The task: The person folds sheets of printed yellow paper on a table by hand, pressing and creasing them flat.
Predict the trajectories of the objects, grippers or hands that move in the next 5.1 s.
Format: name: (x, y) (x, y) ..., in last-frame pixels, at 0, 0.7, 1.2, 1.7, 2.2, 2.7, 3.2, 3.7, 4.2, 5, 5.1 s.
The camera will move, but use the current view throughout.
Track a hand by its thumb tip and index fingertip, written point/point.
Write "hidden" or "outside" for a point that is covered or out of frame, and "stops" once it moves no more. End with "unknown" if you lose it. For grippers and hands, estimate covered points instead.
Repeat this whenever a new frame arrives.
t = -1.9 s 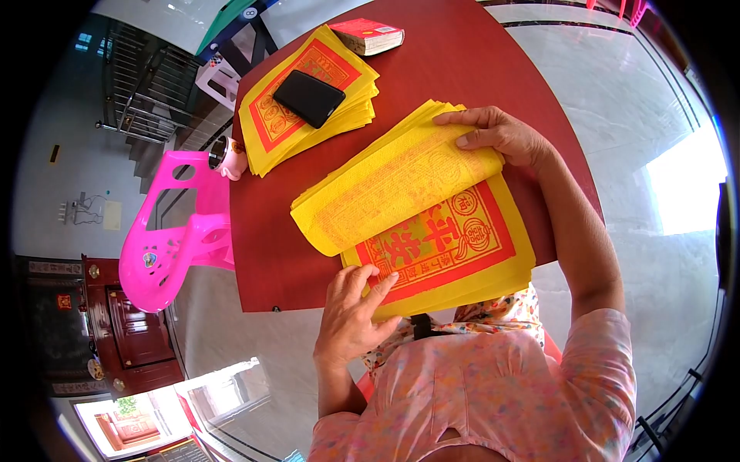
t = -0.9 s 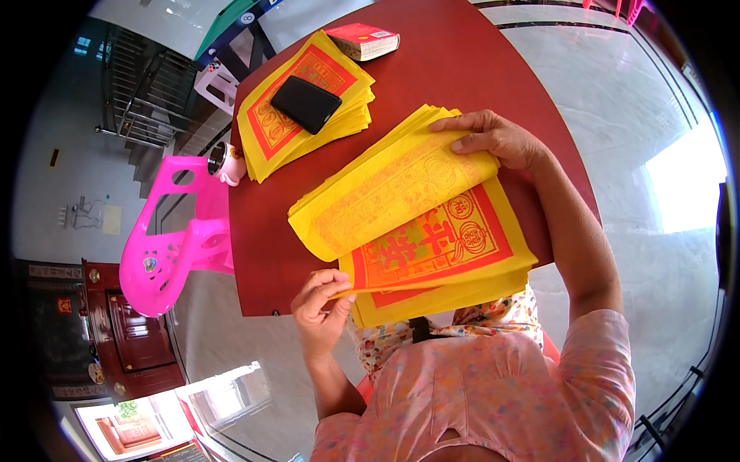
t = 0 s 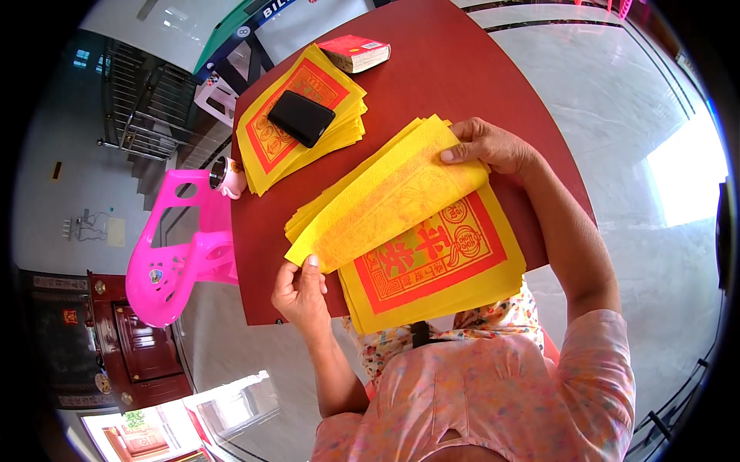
left hand: (312, 257)/(312, 259) (390, 330)/(390, 295) (387, 329)/(392, 292) unknown
right hand: (440, 153)/(428, 155) (440, 148)/(421, 110) (439, 151)/(417, 128) (438, 151)/(418, 130) (439, 151)/(418, 134) (439, 152)/(421, 144) (440, 153)/(424, 149) (447, 111)/(429, 143) (442, 160)/(429, 156) (439, 154)/(417, 125) (439, 153)/(418, 126)

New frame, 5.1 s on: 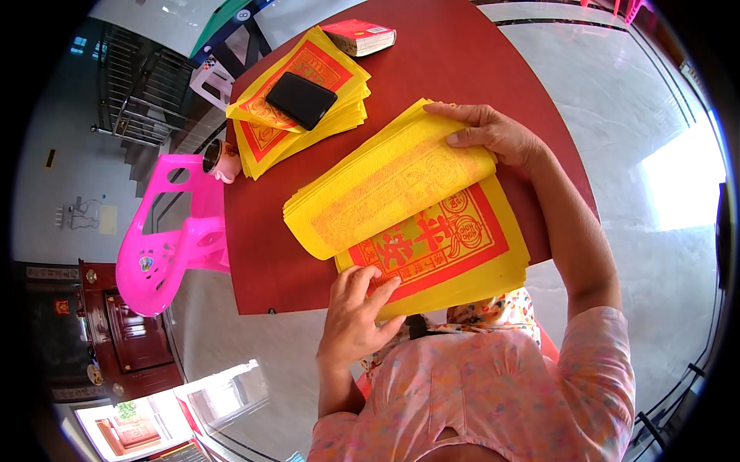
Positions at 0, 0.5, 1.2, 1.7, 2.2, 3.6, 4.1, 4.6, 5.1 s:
left hand: (397, 318)/(395, 282) (400, 315)/(396, 280) (399, 310)/(391, 280) (388, 310)/(385, 281) (337, 279)/(329, 275) (409, 303)/(404, 283) (425, 318)/(417, 283) stops

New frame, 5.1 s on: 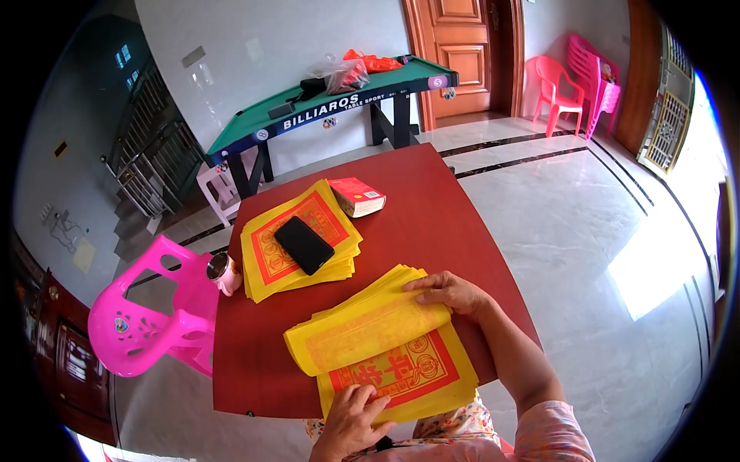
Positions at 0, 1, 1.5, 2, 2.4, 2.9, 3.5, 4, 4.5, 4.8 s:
left hand: (394, 424)/(386, 401) (386, 411)/(383, 402) (382, 409)/(376, 406) (376, 406)/(372, 403) (379, 404)/(371, 401) (340, 408)/(337, 401) (313, 364)/(307, 362) (301, 351)/(298, 352) (374, 419)/(375, 400) (381, 430)/(384, 402)
right hand: (417, 299)/(402, 291) (417, 300)/(402, 291) (417, 300)/(402, 292) (416, 300)/(402, 291) (416, 299)/(402, 291) (416, 298)/(402, 291) (416, 292)/(403, 292) (423, 289)/(409, 295) (417, 296)/(407, 260) (417, 297)/(401, 280)

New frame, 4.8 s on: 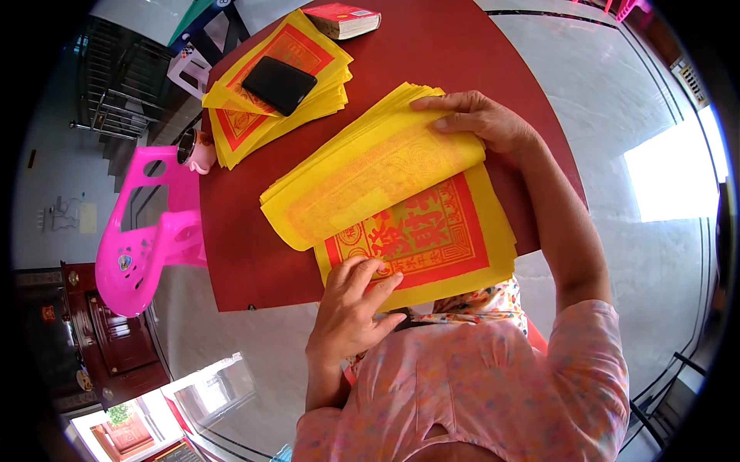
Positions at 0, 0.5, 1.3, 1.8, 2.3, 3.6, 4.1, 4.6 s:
left hand: (397, 316)/(398, 278) (398, 312)/(399, 275) (400, 309)/(399, 275) (400, 309)/(398, 275) (399, 310)/(400, 275) (405, 308)/(399, 275) (406, 301)/(398, 274) (328, 287)/(323, 271)

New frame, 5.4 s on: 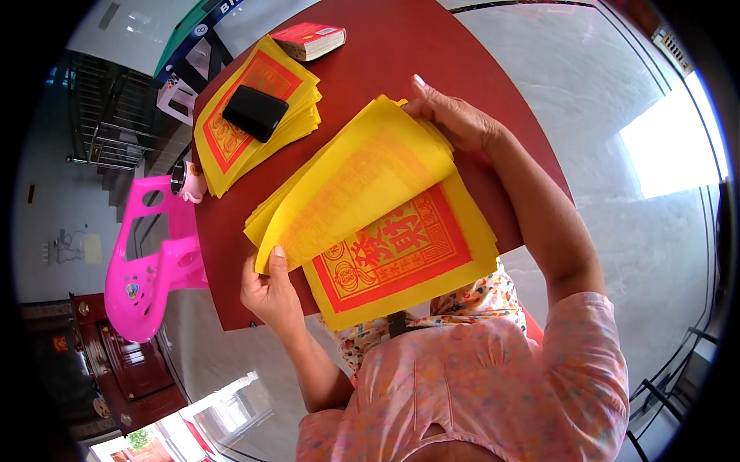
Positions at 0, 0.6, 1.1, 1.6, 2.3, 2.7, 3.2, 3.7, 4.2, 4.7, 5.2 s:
left hand: (275, 247)/(274, 248) (351, 294)/(338, 274) (394, 318)/(389, 282) (393, 312)/(386, 280) (369, 313)/(367, 284) (319, 302)/(306, 277) (278, 267)/(277, 267) (272, 261)/(268, 259) (342, 288)/(334, 276) (396, 317)/(393, 279) (395, 317)/(390, 279)
right hand: (404, 90)/(384, 123) (397, 134)/(380, 129) (400, 134)/(376, 126) (398, 134)/(377, 126) (398, 134)/(376, 127) (397, 134)/(376, 126) (395, 126)/(377, 128) (395, 141)/(379, 131) stops

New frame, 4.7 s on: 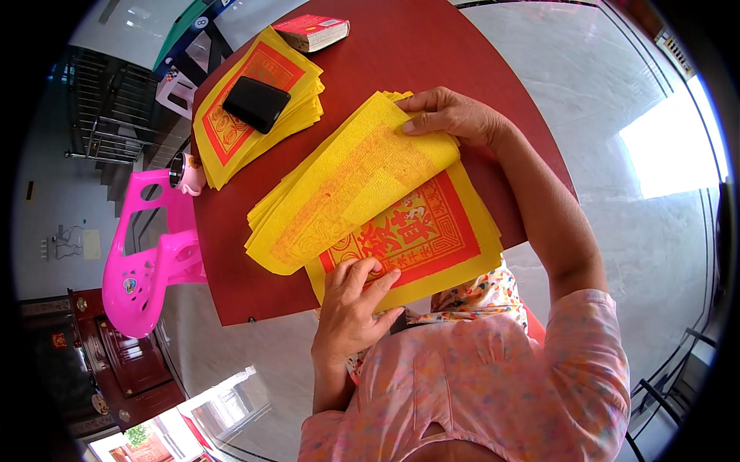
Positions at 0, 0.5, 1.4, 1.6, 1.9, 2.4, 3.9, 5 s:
left hand: (398, 312)/(396, 273) (398, 313)/(393, 274) (371, 304)/(365, 274) (344, 299)/(339, 272) (312, 280)/(300, 276) (279, 259)/(279, 261) (388, 314)/(383, 270) (385, 310)/(380, 272)
right hand: (403, 129)/(384, 121) (403, 128)/(384, 119) (403, 127)/(382, 120) (402, 128)/(384, 120) (402, 128)/(384, 121) (405, 106)/(385, 119) (405, 134)/(386, 126) (405, 134)/(386, 125)

